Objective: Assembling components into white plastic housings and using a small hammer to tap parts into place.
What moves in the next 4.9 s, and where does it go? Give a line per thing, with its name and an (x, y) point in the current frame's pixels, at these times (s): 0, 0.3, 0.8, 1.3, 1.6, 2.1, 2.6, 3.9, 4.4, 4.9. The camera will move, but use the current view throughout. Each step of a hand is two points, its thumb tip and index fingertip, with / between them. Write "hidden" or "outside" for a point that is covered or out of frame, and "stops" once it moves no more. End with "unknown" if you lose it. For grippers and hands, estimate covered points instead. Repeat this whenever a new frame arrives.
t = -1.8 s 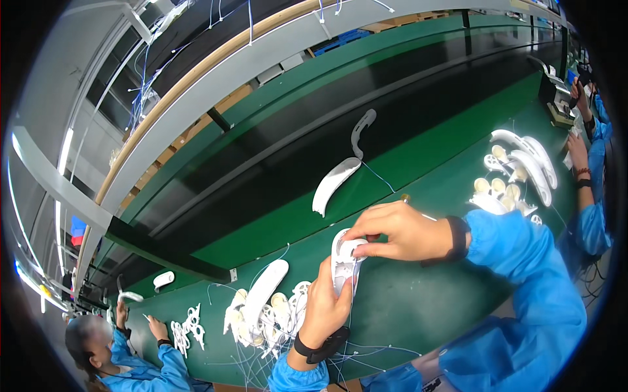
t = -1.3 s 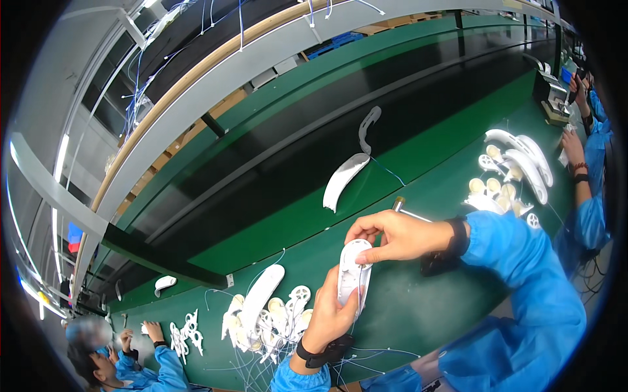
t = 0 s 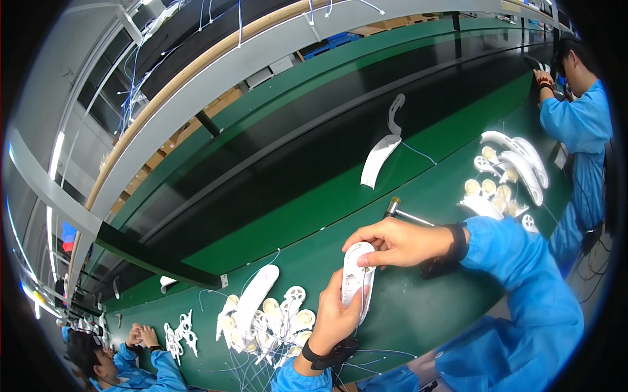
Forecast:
small hammer: (418, 219) (418, 219) (418, 219) (401, 232) (403, 241) (392, 251) (348, 249) stops
curved white plastic housing: (357, 281) (355, 284) (354, 287) (338, 281) (338, 279) (335, 276) (271, 178) (330, 161) stops
curved white plastic housing: (378, 159) (378, 159) (378, 159) (378, 159) (378, 159) (378, 159) (378, 159) (195, 325) (243, 291) (287, 287)
white wired speaker insert: (362, 257) (356, 261) (353, 263) (337, 260) (336, 258) (334, 255) hidden hidden hidden hidden
white wired speaker insert: hidden hidden hidden hidden hidden hidden hidden (255, 292) (281, 282) (286, 279)
left hand: (365, 286)/(356, 270) (360, 290)/(352, 276) (356, 295)/(336, 268) (342, 290)/(335, 259) (341, 287)/(333, 258) (336, 285)/(330, 256) (261, 213)/(258, 189) (210, 325)/(212, 317) (257, 303)/(253, 287) (297, 303)/(291, 282)
right hand: (359, 265)/(348, 253) (350, 270)/(343, 260) (345, 266)/(346, 262) (415, 258)/(420, 239) (421, 269)/(421, 263) (407, 273)/(408, 261) (388, 154)/(394, 138) (260, 299)/(255, 285) (287, 287)/(277, 265) (292, 287)/(279, 275)

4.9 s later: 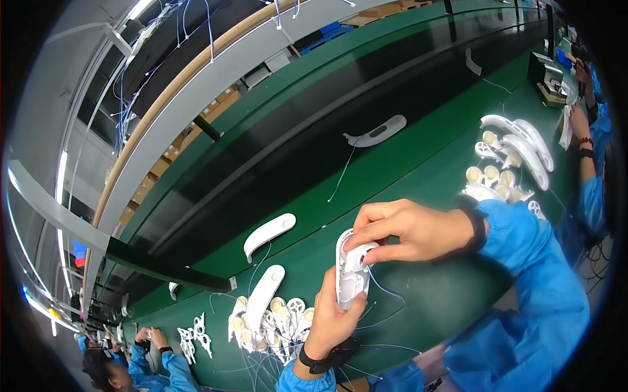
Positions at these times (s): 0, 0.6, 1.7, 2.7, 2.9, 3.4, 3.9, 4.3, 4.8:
small hammer: (401, 226) (401, 226) (401, 226) (412, 258) (414, 240) (421, 231) stops
curved white plastic housing: (350, 272) (348, 277) (375, 274) (348, 269) (347, 268) (286, 187) (266, 205) stops
curved white plastic housing: (268, 233) (268, 233) (268, 233) (268, 233) (268, 233) (268, 233) (294, 196) (275, 332) (262, 377)
white wired speaker insert: (360, 255) (356, 255) (379, 254) (357, 260) (356, 259) hidden hidden hidden hidden
left hand: (360, 293)/(349, 268) (362, 288)/(352, 276) (380, 292)/(367, 272) (364, 291)/(351, 256) (362, 291)/(349, 255) (286, 210)/(274, 177) (309, 296)/(314, 275) (301, 339)/(304, 322) (264, 379)/(264, 372)
right hand: (369, 264)/(349, 250) (363, 261)/(346, 235) (369, 264)/(365, 258) (439, 276)/(439, 268) (444, 259)/(446, 247) (407, 209)/(406, 195) (351, 181)/(338, 171) (305, 308)/(275, 302) (297, 313)/(285, 310)

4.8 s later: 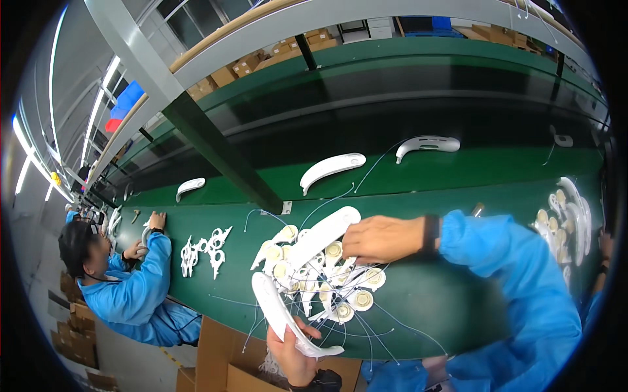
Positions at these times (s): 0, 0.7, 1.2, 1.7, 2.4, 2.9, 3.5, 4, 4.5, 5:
small hammer: (478, 211) (478, 211) (478, 211) (478, 211) (478, 211) (497, 239) (482, 267) (500, 244) (478, 224) (478, 224)
curved white plastic housing: (285, 321) (427, 240) (439, 248) (451, 248) (452, 257) (447, 254) (442, 250) (434, 218) (429, 140) (429, 140)
curved white plastic housing: (332, 167) (332, 167) (332, 167) (332, 167) (332, 167) (332, 167) (332, 167) (332, 167) (483, 158) (369, 231)
white wired speaker insert: (349, 261) (480, 235) (468, 230) (465, 227) (462, 238) (452, 242) (447, 238) (438, 209) hidden hidden
left hand: (288, 325)/(288, 316) (421, 270)/(416, 240) (434, 271)/(427, 247) (435, 273)/(426, 257) (440, 282)/(432, 263) (437, 279)/(448, 237) (429, 274)/(443, 236) (415, 240)/(429, 194) (412, 236)/(411, 206) (372, 277)/(367, 254)
right hand: (360, 262)/(350, 255) (485, 248)/(469, 218) (473, 241)/(465, 219) (465, 239)/(453, 216) (460, 241)/(450, 235) (496, 268)/(506, 246) (499, 293)/(499, 286) (513, 270)/(517, 254) (471, 154)/(466, 173) (404, 269)/(397, 260)

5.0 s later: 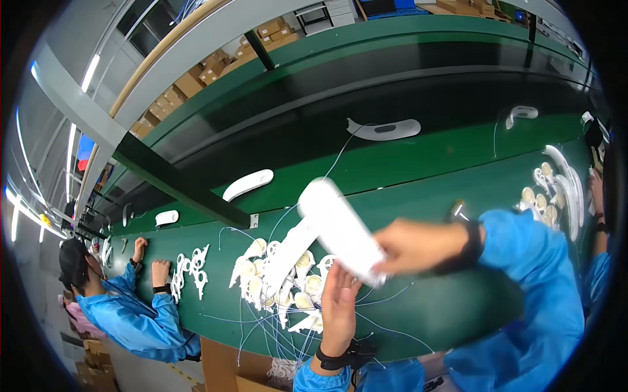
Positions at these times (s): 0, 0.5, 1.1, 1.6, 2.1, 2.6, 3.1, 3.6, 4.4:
small hammer: (459, 212) (459, 212) (459, 212) (459, 212) (459, 212) (459, 212) (459, 212) (459, 212) (486, 239)
curved white plastic housing: (341, 231) (257, 313) (346, 272) (415, 267) (412, 272) (412, 272) (443, 279) (444, 278) (443, 245)
white wired speaker insert: hidden (336, 269) (413, 242) (397, 246) (395, 249) (397, 246) (402, 247) (405, 247) (409, 236)
left hand: (342, 285)/(339, 258) (265, 319)/(265, 308) (353, 292)/(344, 267) (393, 288)/(387, 266) (397, 287)/(388, 274) (396, 284)/(386, 278) (403, 288)/(393, 281) (409, 292)/(399, 285) (409, 272)/(414, 231)
right hand: (378, 271)/(371, 261) (336, 277)/(338, 256) (433, 252)/(417, 229) (434, 252)/(420, 233) (427, 258)/(413, 240) (426, 255)/(415, 236) (423, 262)/(411, 227) (418, 259)/(414, 239) (500, 265)/(505, 257)

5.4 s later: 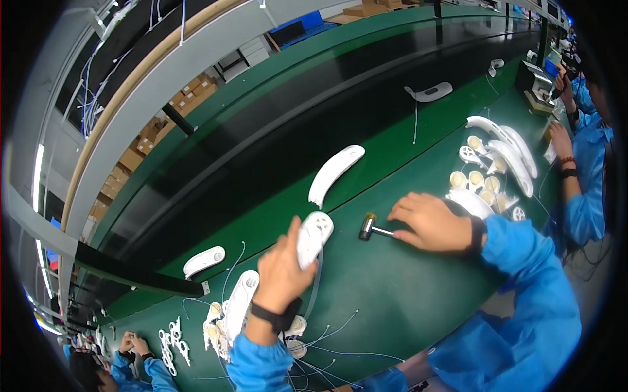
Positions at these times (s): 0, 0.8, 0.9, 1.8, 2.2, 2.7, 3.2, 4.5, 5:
small hammer: (387, 232) (382, 272) (382, 272) (382, 272) (382, 272) (382, 272) hidden (410, 237) (394, 266)
curved white plastic housing: (311, 241) (234, 246) stops
curved white plastic housing: (335, 171) (314, 244) (314, 266) (276, 379) (258, 347) (322, 292) (329, 298) (331, 289) (331, 287)
white wired speaker insert: (319, 225) (367, 166) stops
white wired speaker insert: hidden hidden hidden (291, 234) (345, 165) (340, 275) (330, 278) (337, 272) (336, 271)
left hand: (312, 261)/(292, 217) (294, 327)/(311, 302) (291, 329)/(314, 303) (271, 378)/(270, 364) (263, 347)/(258, 333) (335, 310)/(317, 279) (342, 311)/(328, 284) (345, 301)/(330, 270) (344, 302)/(330, 271)
right hand: (399, 235)/(395, 219) (328, 220)/(317, 218) (329, 244)/(316, 244) (298, 243)/(294, 227) (365, 170)/(343, 147) (349, 280)/(336, 261) (338, 285)/(328, 265) (435, 252)/(443, 241) (425, 283)/(427, 276)

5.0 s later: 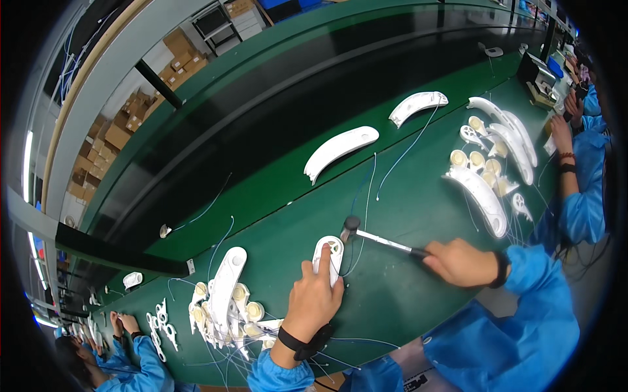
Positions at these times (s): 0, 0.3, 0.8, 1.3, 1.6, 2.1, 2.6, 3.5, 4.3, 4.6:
small hammer: (394, 244) (382, 257) (401, 229) (396, 235) (396, 235) (396, 235) (396, 235) (396, 235) hidden hidden
curved white plastic housing: (327, 266) (326, 265) (299, 258) (280, 159) (270, 153) stops
curved white plastic housing: (339, 148) (339, 148) (339, 148) (361, 139) (357, 124) (239, 273) (215, 289) (244, 270) (291, 266) (300, 269)
white wired speaker insert: (331, 247) (328, 248) (300, 239) hidden hidden hidden hidden hidden hidden hidden
white wired speaker insert: (165, 231) (165, 231) (165, 231) (165, 231) (165, 231) (165, 231) (191, 213) (194, 373) (276, 371) (288, 363)
left hand: (339, 281)/(324, 247) (338, 281)/(323, 247) (312, 276)/(279, 235) (276, 178)/(266, 145) (296, 224)/(286, 204) (262, 270)/(274, 256) (263, 280)/(268, 272) (259, 271)/(253, 257) (311, 272)/(298, 261) (315, 274)/(306, 265)
right hand: (426, 263)/(428, 256) (417, 267)/(421, 261) (430, 243)/(434, 228) (387, 151)/(379, 133) (382, 123)/(381, 121) (261, 236)/(241, 240) (218, 208)/(219, 195) (335, 244)/(315, 225) (312, 255)/(299, 231) (303, 256)/(285, 221)

